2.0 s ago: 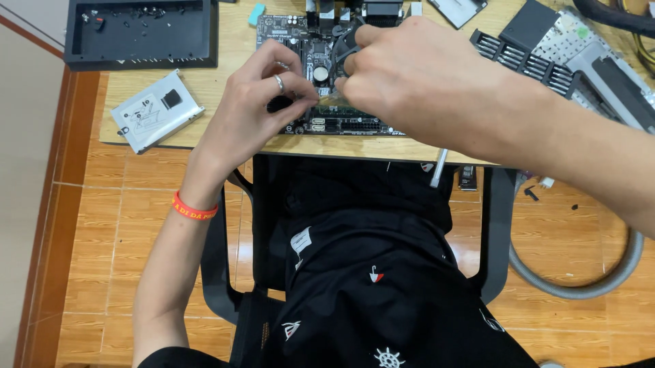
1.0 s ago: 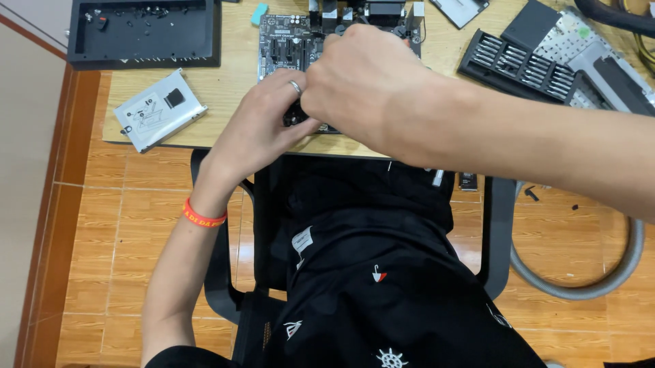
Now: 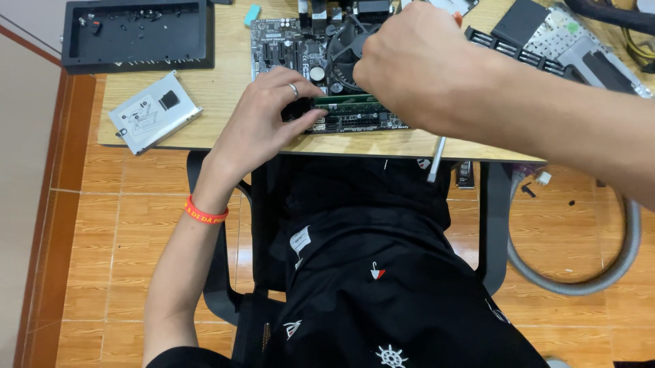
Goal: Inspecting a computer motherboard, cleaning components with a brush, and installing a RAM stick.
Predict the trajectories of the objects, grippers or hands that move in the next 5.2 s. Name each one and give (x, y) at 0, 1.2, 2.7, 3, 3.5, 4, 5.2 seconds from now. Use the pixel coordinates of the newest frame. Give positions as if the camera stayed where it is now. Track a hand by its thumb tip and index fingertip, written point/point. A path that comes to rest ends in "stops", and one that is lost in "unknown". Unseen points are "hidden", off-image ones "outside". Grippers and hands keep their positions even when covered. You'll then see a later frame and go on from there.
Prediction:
paintbrush with orange handle: (455, 19) hidden (372, 82) (377, 107) (399, 108) (459, 115) (322, 73)
left hand: (324, 115)/(319, 98) (322, 118)/(322, 94) (324, 116)/(314, 62) (318, 112)/(324, 65) (295, 94)/(318, 53) (258, 69)/(269, 41) (229, 68)/(258, 54)
right hand: (414, 84)/(396, 82) (343, 77)/(339, 79) (377, 94)/(365, 57) (389, 118)/(371, 97) (432, 119)/(389, 92) (497, 130)/(453, 94) (335, 70)/(309, 20)

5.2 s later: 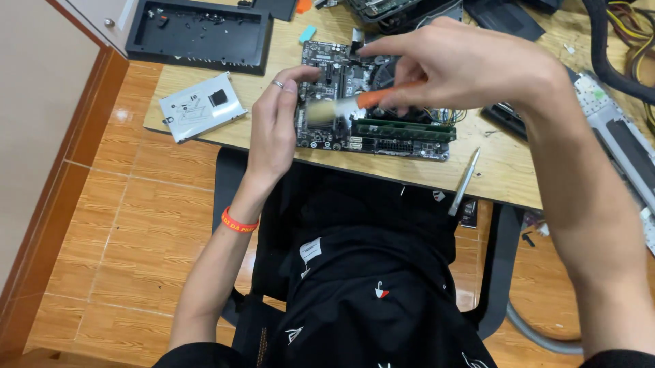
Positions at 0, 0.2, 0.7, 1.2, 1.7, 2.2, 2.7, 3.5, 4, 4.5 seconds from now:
paintbrush with orange handle: (370, 99) (386, 25) (411, 25) (400, 54) (398, 62) (431, 27) (419, 32) (361, 38) (447, 20) (397, 57)
left hand: (289, 80)/(314, 72) (293, 81)/(313, 70) (327, 114)/(333, 81) (305, 115)/(319, 104) (336, 139)/(327, 95) (334, 137)/(329, 119) (333, 137)/(329, 127) (333, 140)/(329, 128) (329, 142)/(324, 88) (324, 131)/(321, 82)
right hand: (385, 99)/(368, 50) (411, 37)/(372, 16) (380, 28)/(372, 30) (383, 37)/(372, 46) (380, 49)/(376, 54) (423, 15)/(413, 26) (392, 22)/(371, 2) (348, 64)/(345, 55) (408, 2)/(397, 40) (381, 32)/(366, 58)

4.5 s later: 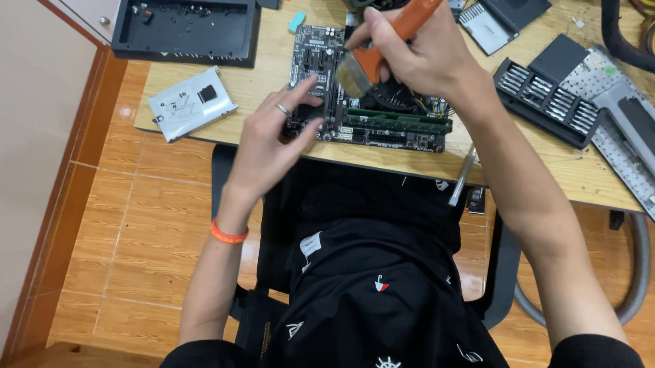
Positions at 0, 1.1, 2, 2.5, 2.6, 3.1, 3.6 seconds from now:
paintbrush with orange handle: (389, 43) (335, 22) (327, 51) (326, 61) (331, 49) (329, 50) (331, 45)
left hand: (318, 123)/(311, 73) (286, 104)/(279, 55) (289, 104)/(281, 55) (290, 105)/(283, 56) (289, 105)/(285, 58) (287, 103)/(284, 56) (271, 97)/(276, 55)
right hand: (371, 17)/(357, 45) (337, 33)/(322, 18) (330, 63)/(317, 54) (341, 64)/(318, 51) (335, 66)/(321, 56) (333, 63)/(321, 49) (339, 64)/(323, 49)

